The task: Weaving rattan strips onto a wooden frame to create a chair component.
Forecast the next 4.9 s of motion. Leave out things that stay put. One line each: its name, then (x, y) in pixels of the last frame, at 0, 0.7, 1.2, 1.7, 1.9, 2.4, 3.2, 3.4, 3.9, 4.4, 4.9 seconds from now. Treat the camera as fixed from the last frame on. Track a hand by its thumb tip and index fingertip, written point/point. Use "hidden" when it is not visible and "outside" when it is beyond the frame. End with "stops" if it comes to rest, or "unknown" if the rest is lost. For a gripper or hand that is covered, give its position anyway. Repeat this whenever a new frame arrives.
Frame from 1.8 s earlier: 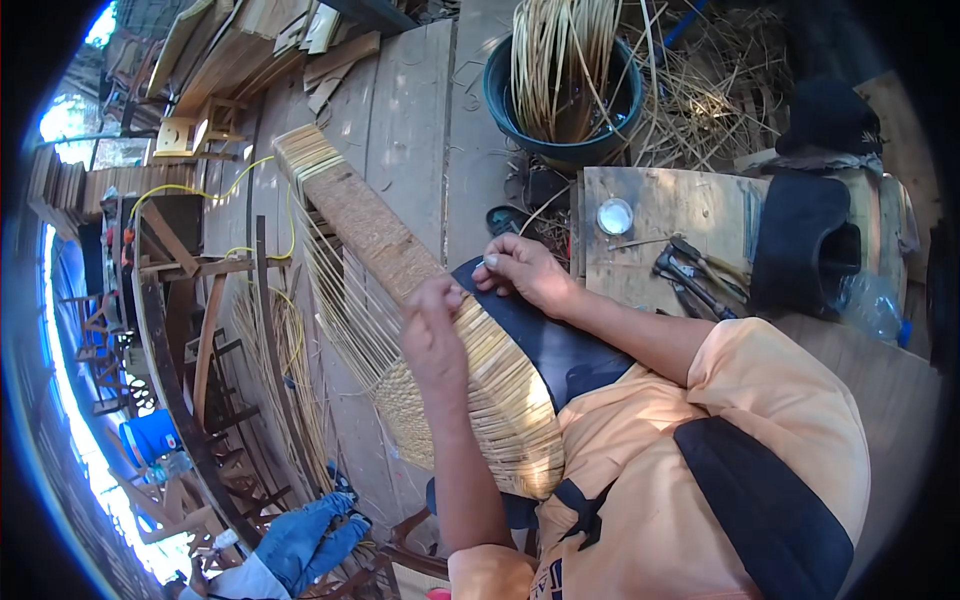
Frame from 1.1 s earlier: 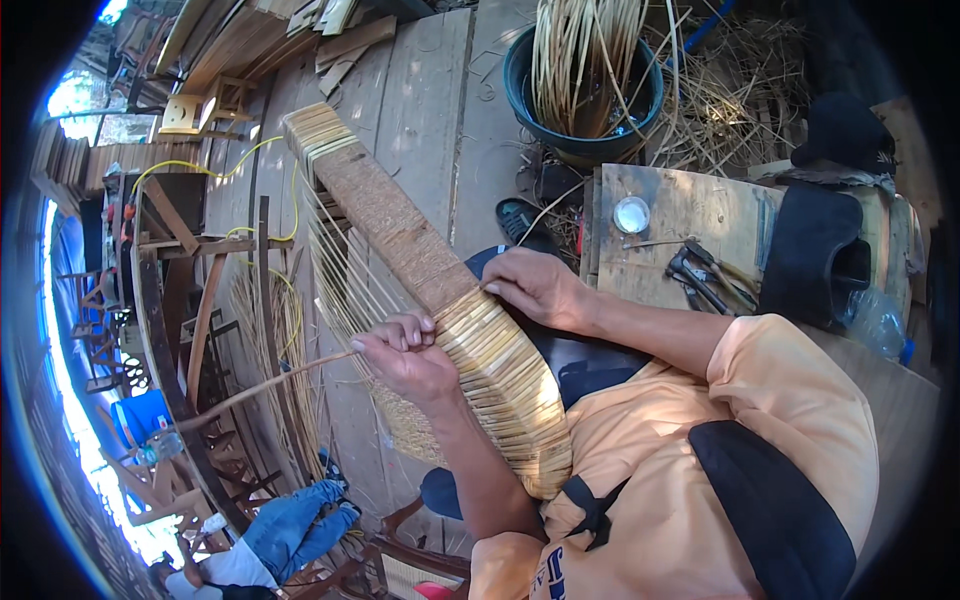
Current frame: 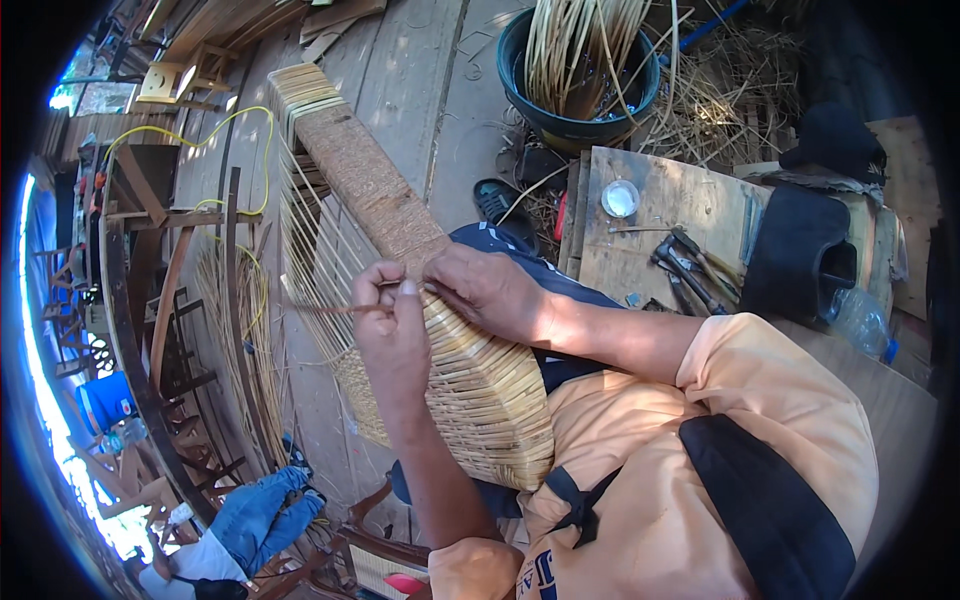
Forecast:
brownish rattan strip: (345, 309) (311, 398) (335, 405) (328, 411) (324, 415) (320, 414) (328, 407) (305, 400) (326, 369) (292, 359) (290, 343)
small dark hammer: (687, 270) (687, 270) (687, 270) (688, 267) (674, 272) (522, 294) (502, 270) (507, 269) (542, 289) (533, 268) (494, 292)
left hand: (410, 285)/(406, 281) (414, 300)/(406, 288) (409, 299)/(407, 290) (416, 296)/(412, 286) (420, 297)/(416, 286) (416, 298)/(413, 285) (418, 297)/(414, 288) (414, 309)/(407, 293) (359, 318)/(384, 292) (315, 332)/(366, 334) (314, 329)/(366, 338)
right hand: (438, 295)/(429, 278) (440, 302)/(420, 281) (442, 311)/(414, 282) (688, 291)/(688, 275) (685, 287)/(680, 269) (544, 317)/(560, 338) (524, 300)/(545, 316) (524, 292)/(544, 313) (568, 326)/(561, 320) (556, 313)/(554, 312) (543, 337)/(551, 334)

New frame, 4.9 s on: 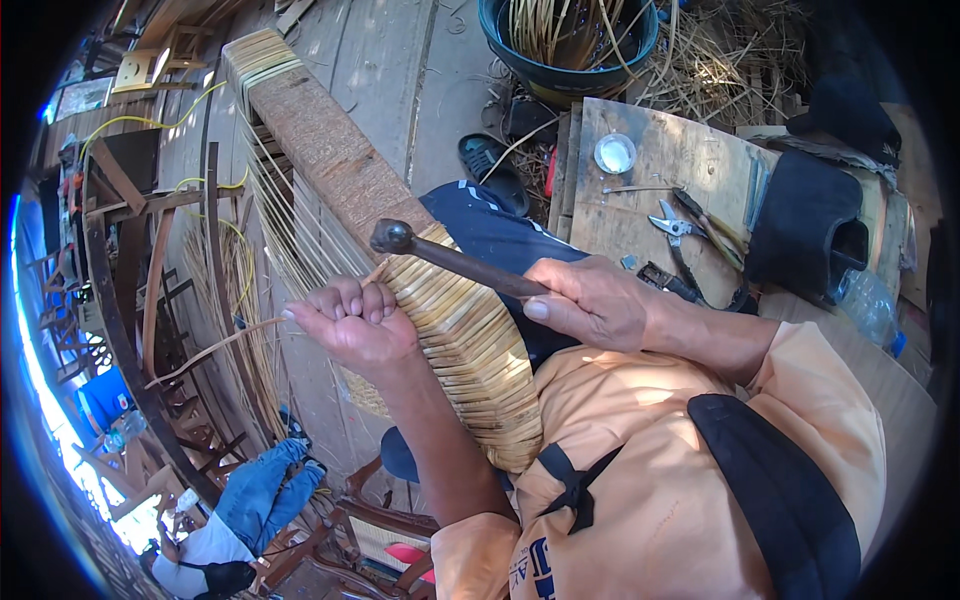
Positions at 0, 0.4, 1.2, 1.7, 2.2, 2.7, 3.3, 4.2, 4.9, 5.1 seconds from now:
brownish rattan strip: (252, 328) (250, 333) (249, 336) (250, 336) (252, 348) (269, 358) (269, 358) (269, 358) (247, 391) (246, 385)
small dark hammer: (462, 265) (470, 257) (487, 228) (474, 253) (476, 236) (634, 249) (661, 263) (682, 218) stops
metal shears with loop handles: (677, 237) (677, 237) (677, 237) (677, 237) (677, 237) (677, 237) (677, 237) (676, 244) (500, 306) (482, 320)
left hand: (280, 309)/(336, 314) (281, 308)/(336, 314) (279, 311)/(335, 317) (279, 311)/(334, 315) (281, 317)/(332, 314) (409, 331)/(387, 313) (482, 288)/(441, 247) (390, 325)/(362, 302) (319, 325)/(321, 299) (325, 317)/(328, 294)
right hand: (527, 310)/(538, 304) (529, 307)/(539, 298) (537, 285)/(545, 284) (522, 302)/(535, 304) (518, 278)/(543, 287) (659, 286)/(667, 275) (693, 291)/(696, 276) (692, 267)/(693, 256) (484, 279)/(511, 331) (457, 283)/(484, 341)

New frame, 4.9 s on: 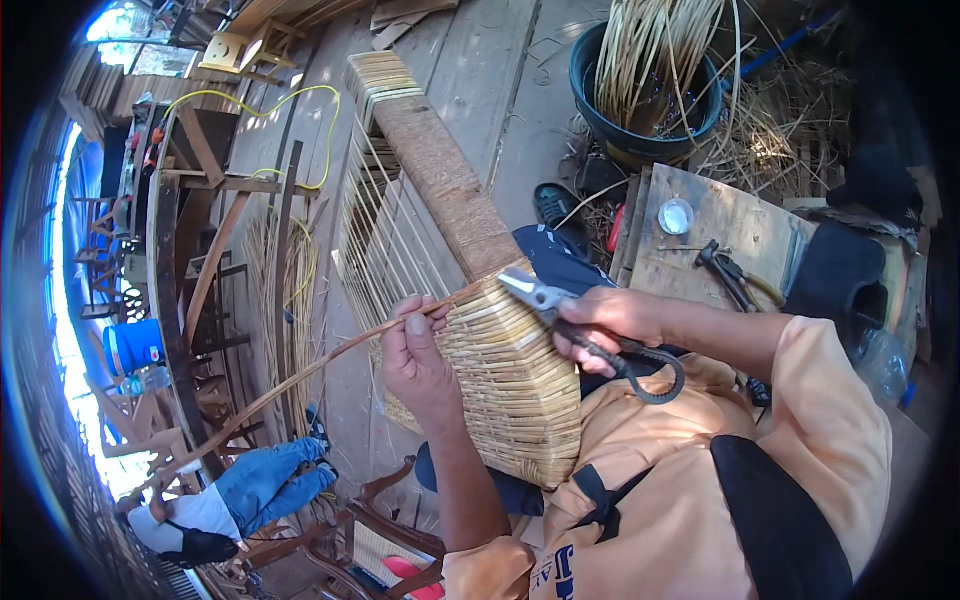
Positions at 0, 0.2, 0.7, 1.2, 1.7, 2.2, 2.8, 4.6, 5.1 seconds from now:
wooden chair frame with woven rattan: (458, 292) (458, 292) (458, 292) (458, 292) (446, 318) (464, 315) (446, 315) (432, 366) (421, 400)
brownish rattan strip: (315, 367) (318, 360) (308, 253) (735, 155) hidden hidden hidden hidden hidden
metal shears with loop handles: (578, 324) (560, 336) (545, 348) (648, 333) (698, 299) (656, 302) hidden hidden hidden
left hand: (414, 317)/(417, 297) (425, 310)/(427, 293) (446, 277)/(448, 271) (628, 282)/(605, 231) (475, 311)/(456, 288) (410, 416)/(410, 412) (432, 427)/(445, 406) (408, 500)/(417, 492) (423, 525)/(434, 521)
right hand: (561, 305)/(576, 353) (539, 305)/(552, 360) (524, 311)/(532, 369) (644, 269)/(615, 295) (689, 312)/(709, 306) (646, 323)/(649, 334) (610, 304)/(595, 320) (583, 187)/(598, 200) (583, 187)/(582, 162)

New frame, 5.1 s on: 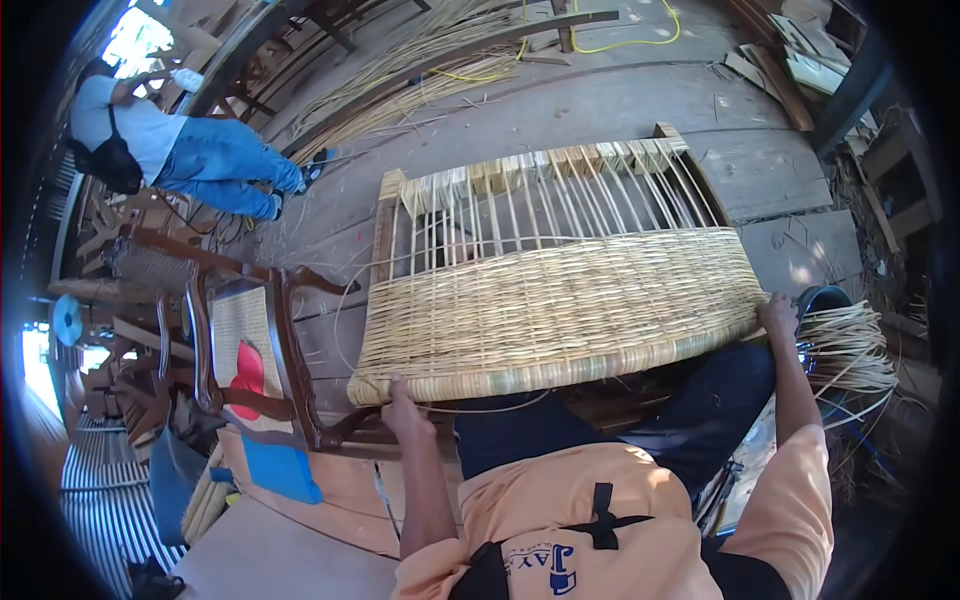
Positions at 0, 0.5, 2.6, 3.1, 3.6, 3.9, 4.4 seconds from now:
wooden chair frame with woven rattan: (547, 277) (514, 268) (607, 258) (600, 266) (584, 258) (582, 258) (564, 267)
long pale rattan strip: hidden hidden hidden (757, 327) (532, 243) (557, 247) (570, 248)
left hand: (396, 374)/(397, 377) (421, 380)/(407, 379) (445, 302)/(441, 316) (444, 333)/(438, 340) (486, 375)/(468, 379) (487, 375)/(463, 392) (508, 413)/(469, 421)
right hand: (762, 305)/(771, 296) (707, 314)/(712, 313) (788, 264)/(789, 251) (832, 319)/(846, 317) (638, 239)/(645, 220) (622, 248)/(628, 231) (622, 235)/(617, 226)

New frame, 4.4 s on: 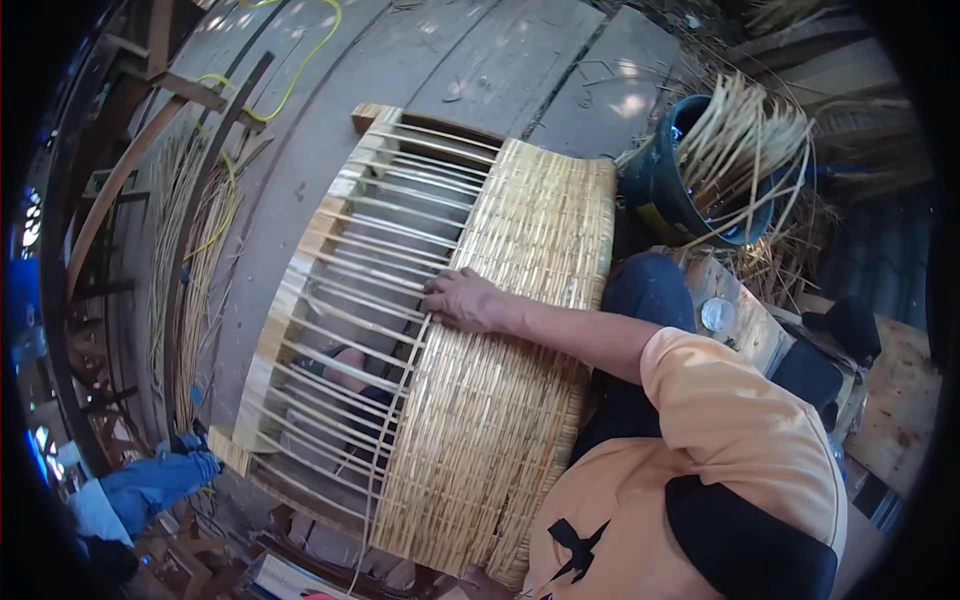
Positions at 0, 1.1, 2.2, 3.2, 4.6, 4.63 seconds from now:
long pale rattan strip: (398, 397) (536, 210) (435, 284) (421, 315) (359, 407) (360, 404)
left hand: (473, 563)/(459, 567) (531, 271)/(485, 245) (383, 297)/(374, 303) (351, 379)/(346, 379) (325, 483)/(323, 483) (322, 485)/(319, 483)
right hand: (436, 321)/(426, 308) outside (485, 267)/(479, 263) (372, 373)/(372, 359) (334, 468)/(342, 452) (337, 464)/(344, 451)

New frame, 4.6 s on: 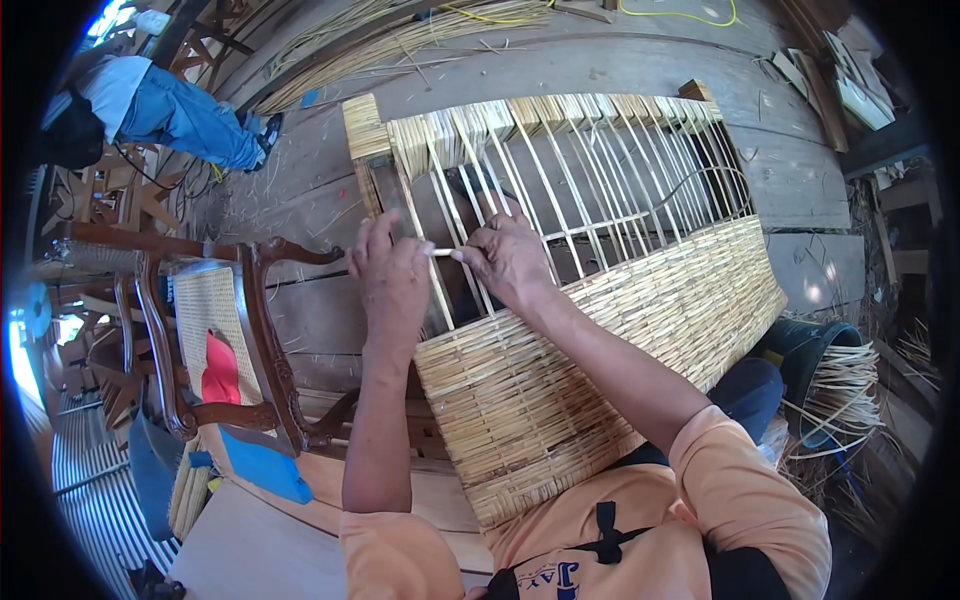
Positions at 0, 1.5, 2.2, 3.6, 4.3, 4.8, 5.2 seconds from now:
dark-bladed knife with wooden handle: hidden hidden hidden (744, 316) (706, 219) (716, 226) (710, 157)
long pale rattan strip: (562, 234) (531, 240) (561, 214) (559, 252) (540, 287) (537, 295) (530, 298)
left hand: (423, 251)/(415, 247) (189, 337)/(174, 327) (395, 279)/(382, 264) (351, 343)/(390, 342) (343, 359)/(378, 376) stops
right hand: (461, 252)/(473, 250) (653, 230)/(649, 221) (773, 454)/(772, 453) (737, 288)/(734, 292) (712, 208)/(717, 214) (720, 200)/(728, 199) (711, 185)/(715, 196)

